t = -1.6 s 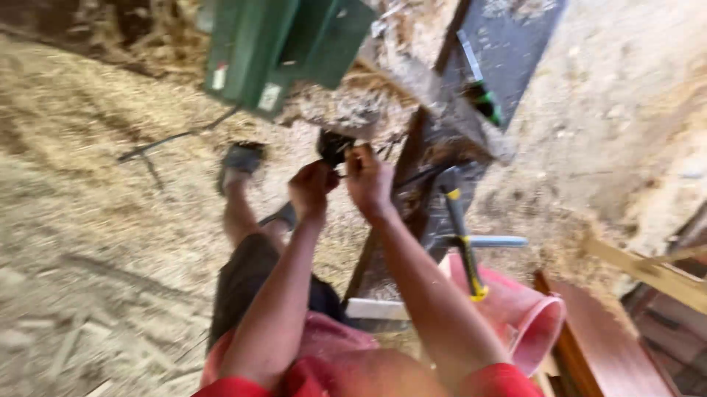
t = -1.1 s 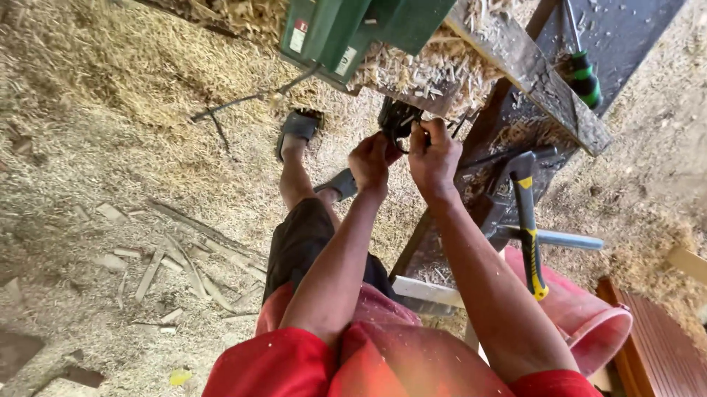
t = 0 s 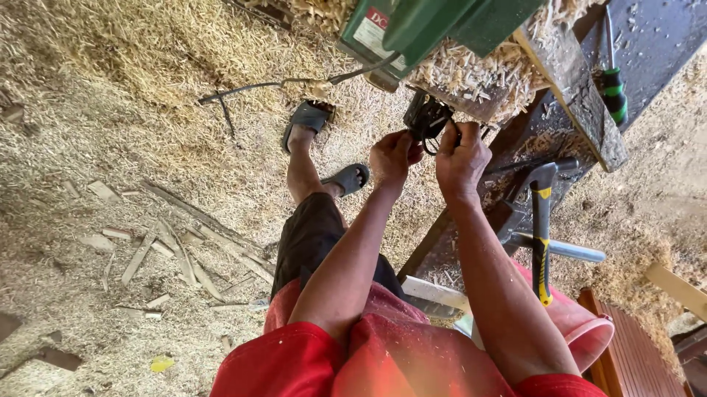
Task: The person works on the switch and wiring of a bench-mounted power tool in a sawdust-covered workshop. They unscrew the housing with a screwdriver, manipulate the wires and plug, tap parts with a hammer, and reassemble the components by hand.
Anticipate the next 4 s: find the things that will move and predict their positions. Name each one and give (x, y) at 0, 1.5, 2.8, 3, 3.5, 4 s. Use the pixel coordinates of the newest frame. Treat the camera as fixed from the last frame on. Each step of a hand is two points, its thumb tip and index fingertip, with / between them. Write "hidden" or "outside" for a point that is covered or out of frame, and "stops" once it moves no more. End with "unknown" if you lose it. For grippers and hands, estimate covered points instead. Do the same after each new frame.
small blue plug: (414, 132) (417, 136) (402, 139) stops

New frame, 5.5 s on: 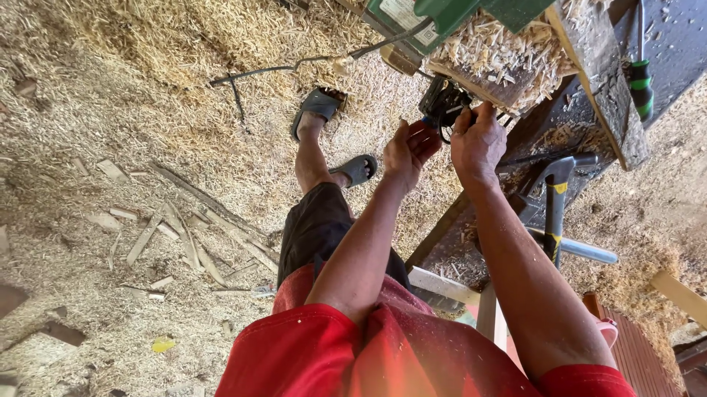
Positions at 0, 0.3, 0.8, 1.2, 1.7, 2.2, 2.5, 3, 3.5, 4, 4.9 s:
small blue plug: (428, 121) (449, 125) (449, 125) (449, 125) (462, 121) (457, 108) (451, 104) (424, 157) (452, 137) (441, 128) (442, 130)
black power cord: (506, 120) (513, 118) (473, 141) stops
left hand: (400, 121)/(426, 123) (361, 171)/(362, 158) (269, 183)/(265, 181) (238, 5)/outside outside outside outside outside outside outside outside
right hand: (463, 112)/(475, 113) (471, 111)/(486, 105) (502, 129)/(495, 126) (400, 166)/(397, 159) (417, 120)/(421, 113) (419, 111)/(426, 108) (420, 108)/(425, 113) (393, 147)/(392, 143) (423, 113)/(420, 109) (411, 113)/(410, 102) (431, 118)/(417, 109)

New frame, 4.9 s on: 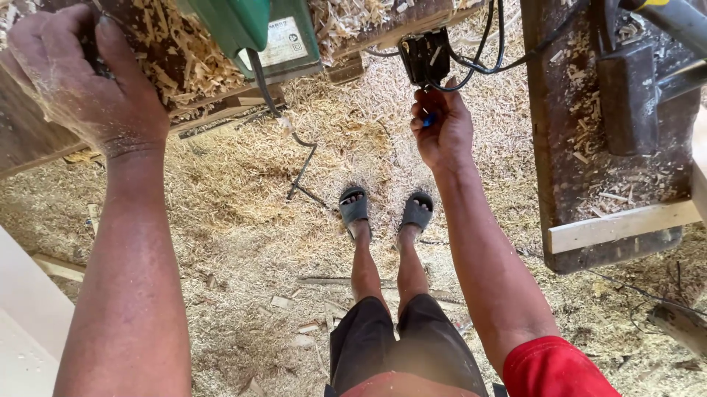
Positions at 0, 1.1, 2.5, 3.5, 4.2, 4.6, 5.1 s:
small blue plug: (428, 119) (428, 105) (426, 95) (427, 103) (424, 98) (437, 87) (437, 87)
left hand: (101, 33)/(90, 18) (114, 38)/(99, 14) (118, 28)/(94, 5) (145, 33)/(93, 8) (152, 35)/(96, 8) (140, 44)/(81, 12) (109, 25)/(102, 7)
right hand: (449, 83)/(429, 88) (435, 105)/(437, 91) (436, 102)/(443, 83) (464, 82)/(444, 92) (440, 119)/(431, 101) (443, 117)/(433, 100) (520, 240)/(507, 228)

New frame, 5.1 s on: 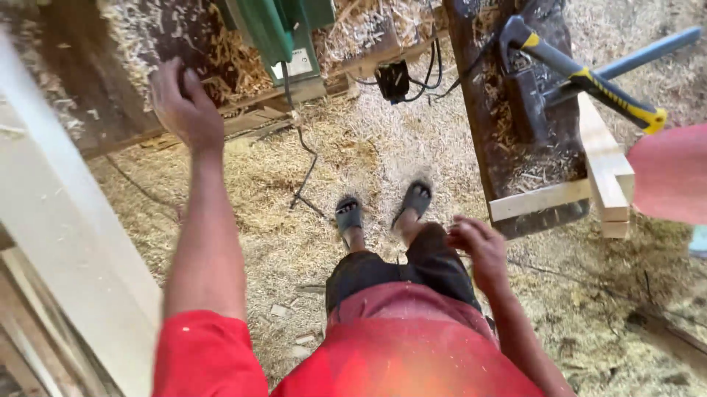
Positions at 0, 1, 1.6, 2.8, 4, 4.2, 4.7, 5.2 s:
black power cord: (449, 92) (464, 84) (468, 83) (469, 81) (470, 83) (469, 85) (466, 84) (469, 90)
left hand: (179, 68)/(175, 59) (395, 119)/(399, 115) (398, 118)/(399, 109) (395, 119)/(399, 114) (372, 112)/(383, 119) (391, 100)/(395, 114) (389, 100)/(398, 113) (395, 115)/(398, 119)
right hand: (465, 227)/(456, 219) (397, 86)/(404, 82) (401, 81)/(407, 78) (403, 82)/(406, 75) (397, 84)/(410, 79) (399, 84)/(414, 86) (400, 86)/(413, 89) (406, 88)/(417, 91)

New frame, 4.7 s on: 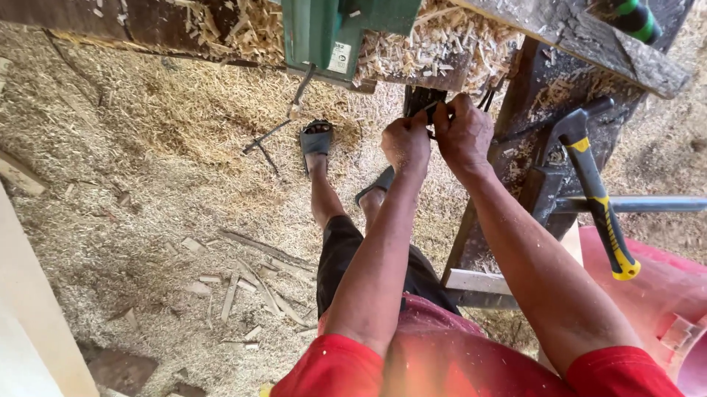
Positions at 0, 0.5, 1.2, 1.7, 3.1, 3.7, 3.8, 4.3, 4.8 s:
black power cord: (500, 138) (500, 146) (453, 116) (449, 107) hidden (455, 106) (450, 111) (451, 101) (479, 105)
left hand: (421, 113)/(422, 129) (419, 133)/(419, 136) (420, 131)/(424, 132) (419, 138)/(423, 133) (414, 128)/(422, 126) stops
right hand: (441, 105)/(451, 117) (445, 111)/(455, 122) (451, 116)/(460, 123) (446, 106)/(455, 116) (448, 96)/(457, 106) (442, 113)/(458, 111) (440, 119)/(454, 110) (450, 108)/(457, 108) (444, 115)/(456, 122)

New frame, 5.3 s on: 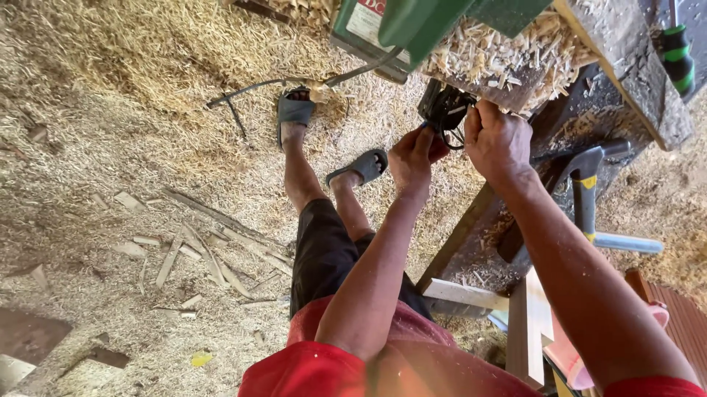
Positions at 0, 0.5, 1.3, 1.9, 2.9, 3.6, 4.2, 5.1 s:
black power cord: (473, 104) (477, 99) (472, 99) hidden hidden (475, 119) (507, 120) (476, 115)
right hand: (470, 107)/(478, 118) (473, 104)/(482, 112) (467, 108)/(477, 112) (478, 112)/(483, 115) (464, 117)/(473, 115) (472, 127)/(482, 131) (466, 124)/(477, 138) (477, 118)/(482, 127)

